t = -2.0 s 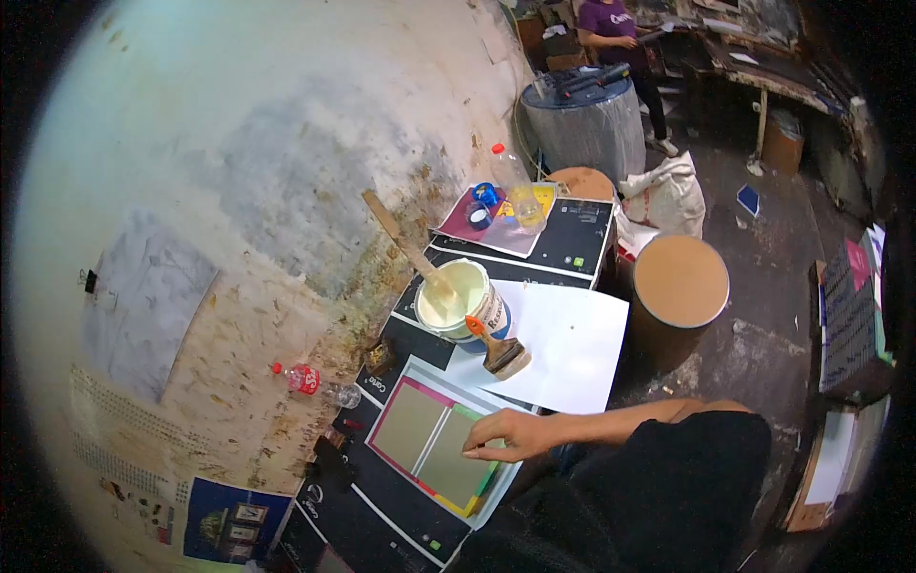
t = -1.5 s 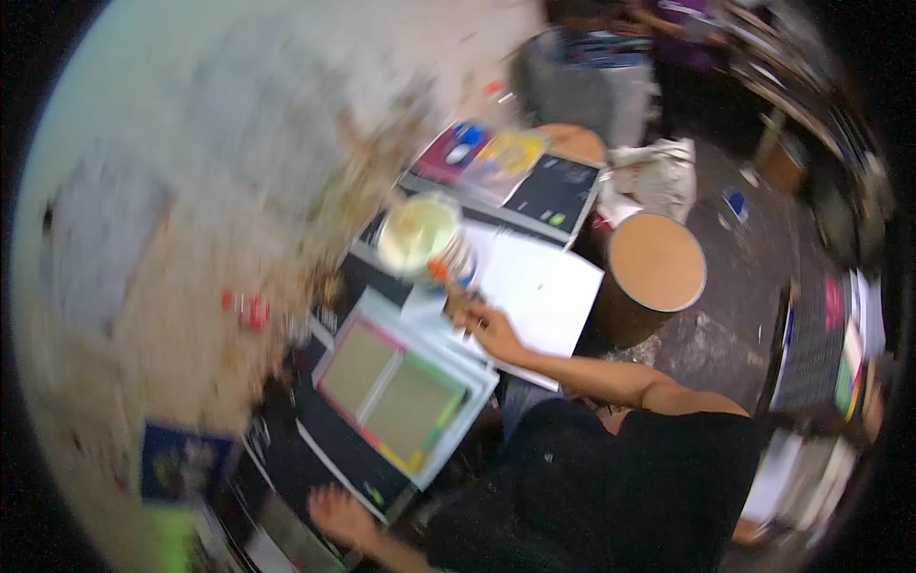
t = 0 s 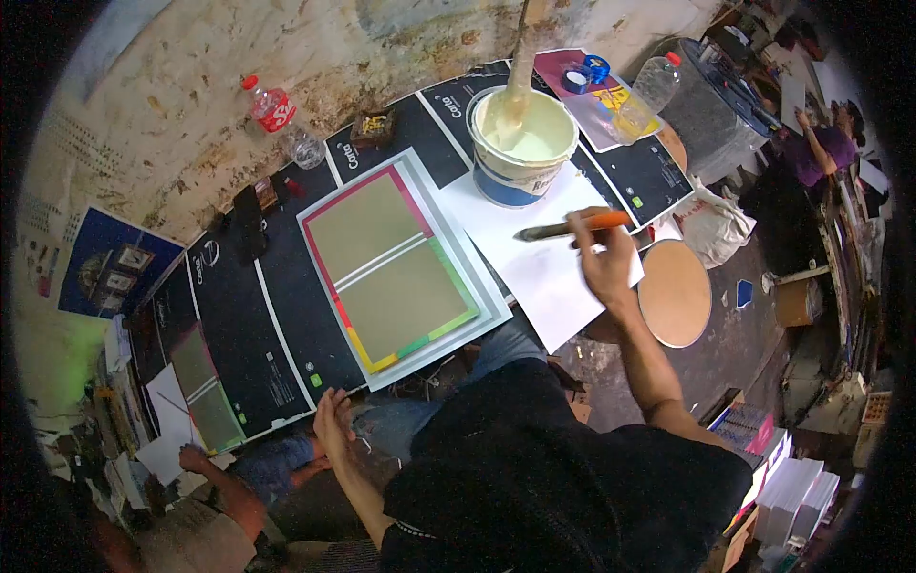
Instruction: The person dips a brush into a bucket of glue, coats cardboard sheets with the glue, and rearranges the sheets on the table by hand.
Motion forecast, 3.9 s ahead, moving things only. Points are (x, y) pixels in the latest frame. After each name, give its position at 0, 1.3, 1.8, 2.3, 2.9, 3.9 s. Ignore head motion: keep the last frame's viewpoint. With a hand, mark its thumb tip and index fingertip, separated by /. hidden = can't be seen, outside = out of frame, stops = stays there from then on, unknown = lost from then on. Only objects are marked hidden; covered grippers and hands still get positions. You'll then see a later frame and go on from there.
wide paintbrush with orange handle: (570, 228) (735, 206) (520, 107) (548, 90) (545, 83) (595, 144)
long wooden stirring stick: (522, 60) (538, 46) (530, 53) (524, 52) (526, 39) (522, 44)
left hand: (324, 398)/(330, 389) outside/(576, 5) outside/(567, 7) outside/(555, 5) outside (272, 433)/(269, 425)
right hand: (570, 223)/(579, 217) (754, 203)/(751, 200) (523, 115)/(525, 112) (539, 77)/(551, 86) (529, 59)/(544, 75) (612, 114)/(612, 127)

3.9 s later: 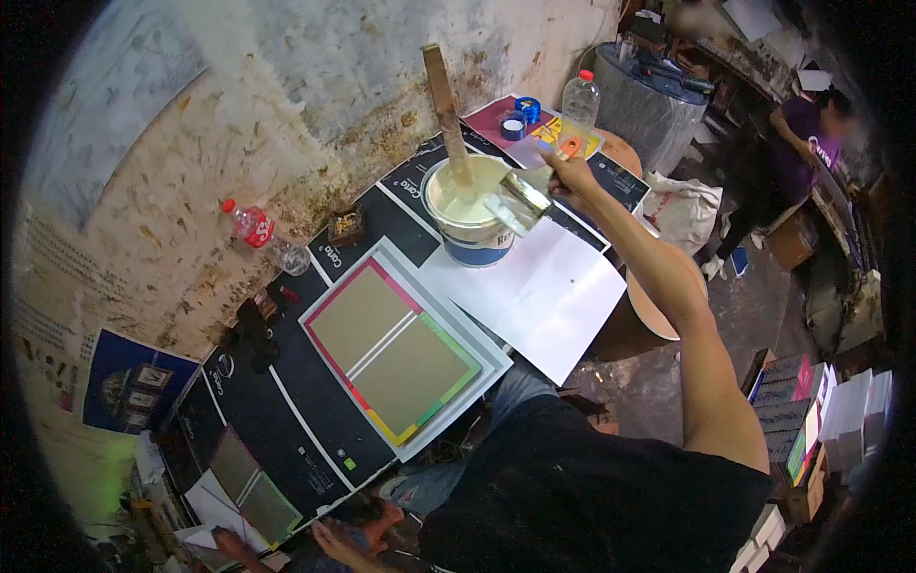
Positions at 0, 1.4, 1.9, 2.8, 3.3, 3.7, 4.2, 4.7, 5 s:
wide paintbrush with orange handle: (537, 186) (418, 260) (354, 277) (399, 380) (445, 345) (377, 290) (371, 286) (346, 298) (366, 285)
left hand: (317, 515)/(313, 510) (318, 438)/(317, 427) (356, 399)/(358, 391) (346, 421)/(349, 407) (342, 417)/(351, 407) (348, 405)/(355, 394) stops
right hand: (543, 154)/(547, 165) (436, 241)/(428, 257) (355, 275)/(351, 276) (417, 378)/(401, 377) (449, 337)/(454, 341) (368, 279)/(373, 283) (359, 281)/(377, 276) (330, 298)/(334, 287) (355, 288)/(367, 276)

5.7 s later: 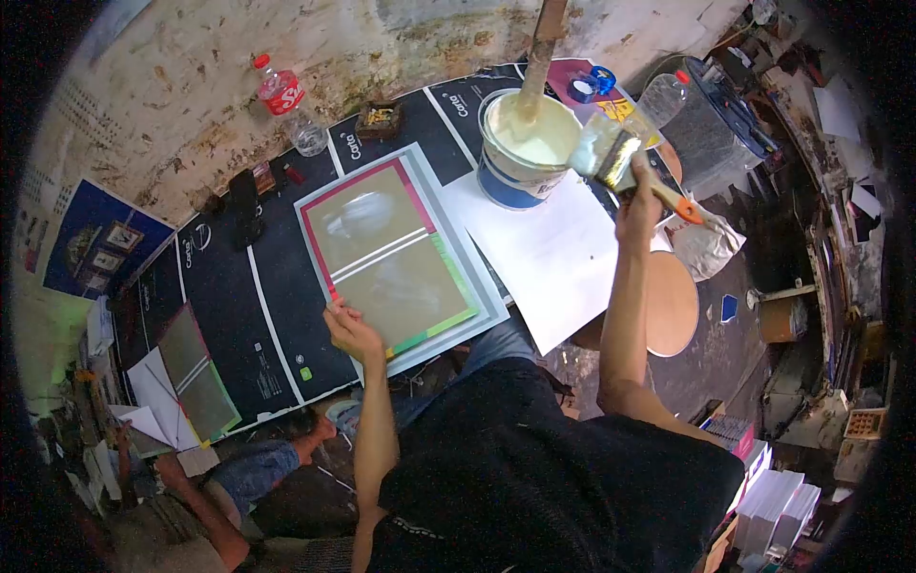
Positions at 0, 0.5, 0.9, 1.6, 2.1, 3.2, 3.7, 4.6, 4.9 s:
wide paintbrush with orange handle: (637, 172) (632, 237) (379, 283) (439, 206) (460, 188) (456, 209) (458, 307) (440, 278) (525, 270)
left hand: (332, 306)/(344, 299) (322, 310)/(340, 301) (318, 315)/(339, 302) (326, 306)/(348, 301) (329, 303)/(352, 304) (322, 312)/(348, 304) (310, 320)/(339, 307) (319, 313)/(346, 304) (323, 310)/(349, 304)
right hand: (640, 163)/(635, 158) (639, 226)/(637, 219) (386, 278)/(373, 273) (436, 217)/(439, 206) (440, 189)/(457, 189) (445, 213)/(453, 206) (472, 312)/(450, 312) (423, 294)/(424, 279) (510, 273)/(521, 270)

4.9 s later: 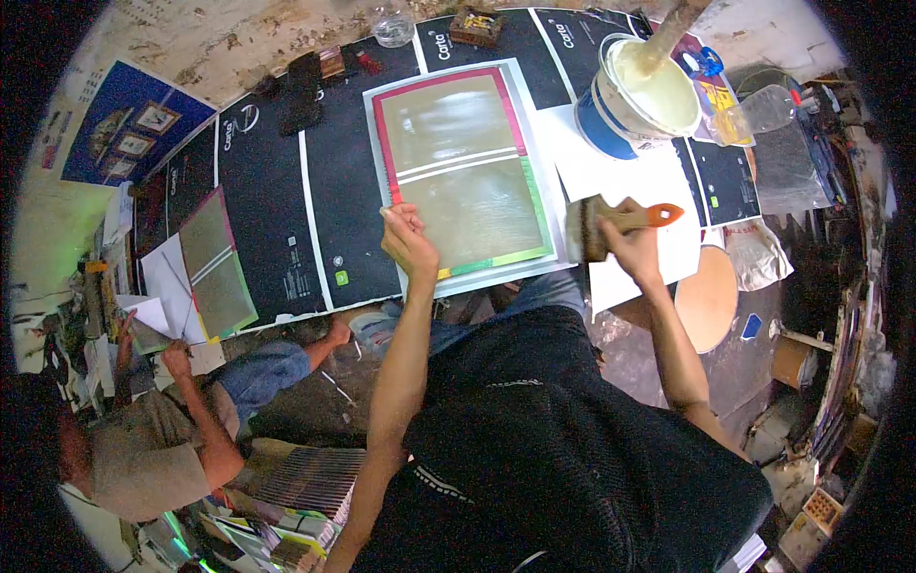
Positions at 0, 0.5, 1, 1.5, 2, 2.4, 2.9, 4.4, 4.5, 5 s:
wide paintbrush with orange handle: (618, 223) (572, 135) (491, 24) (508, 87) (460, 138) (573, 147) (640, 225) (402, 96) (400, 59) (383, 53)
right hand: (602, 222)/(612, 222) (550, 141)/(552, 133) (502, 41)/(505, 24) (498, 97)/(504, 83) (451, 140)/(463, 137) (549, 141)/(565, 142) (627, 212)/(638, 216) (406, 90)/(393, 86) (406, 67)/(398, 58) (388, 67)/(379, 56)

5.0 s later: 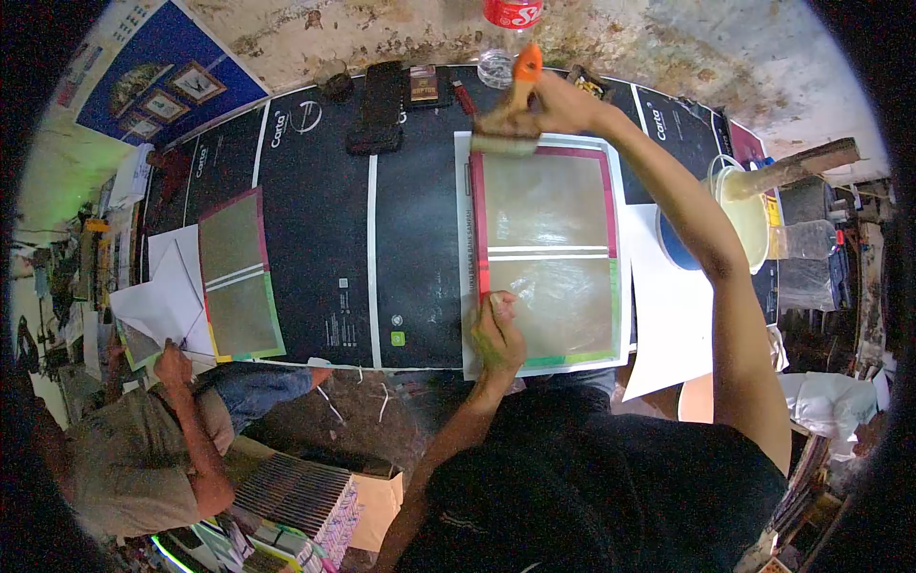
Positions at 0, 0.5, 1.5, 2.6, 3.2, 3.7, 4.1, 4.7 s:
wide paintbrush with orange handle: (514, 109) (649, 138) (467, 285) (500, 346) (509, 406) (524, 407) (528, 336) (559, 362)
left hand: (498, 300)/(509, 298) (408, 245)/(449, 242) (563, 134)/(529, 147) (574, 149)/(529, 144) (574, 157)/(530, 149) unknown
right hand: (516, 129)/(506, 110) (629, 140)/(635, 116) (476, 288)/(463, 270) (510, 355)/(496, 334) (524, 410)/(508, 395) (532, 406)/(516, 390) (537, 342)/(525, 321) (573, 363)/(550, 350)

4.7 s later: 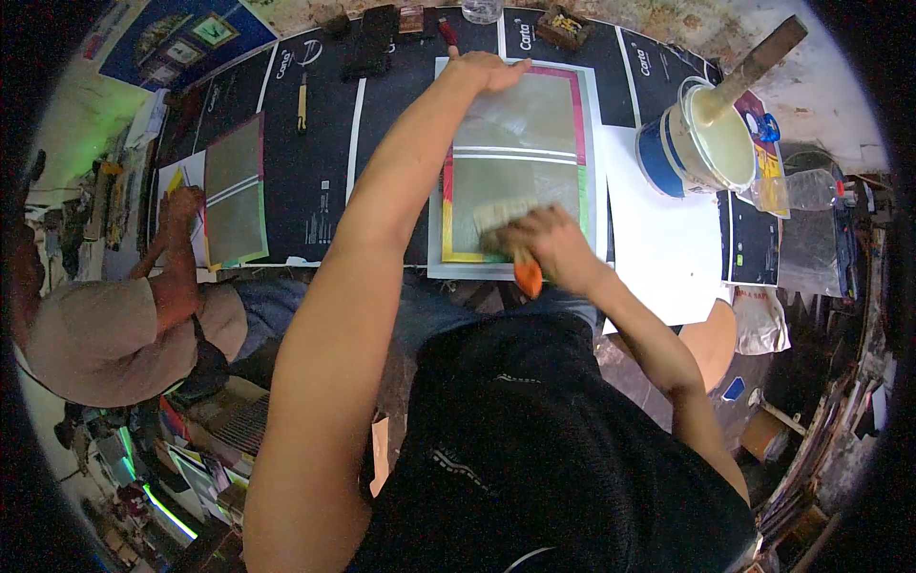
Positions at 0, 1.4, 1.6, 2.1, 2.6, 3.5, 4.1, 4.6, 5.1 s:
wide paintbrush with orange handle: (515, 248) (659, 284) (583, 247) (640, 250) (679, 261) (628, 118) (568, 72) (472, 31) (488, 120)
left hand: (528, 65)/(497, 66) (462, 284)/(455, 259) (459, 284)/(455, 258) (459, 282)/(457, 259) (458, 266)/(451, 248) (493, 246)/(463, 201) (493, 247)/(460, 194) stops
right hand: (530, 250)/(506, 235) (643, 271)/(643, 274) (561, 240)/(565, 244) (619, 234)/(619, 242) (663, 244)/(665, 252) (602, 111)/(611, 117) (564, 78)/(564, 67) (476, 45)/(473, 37) (499, 129)/(488, 119)

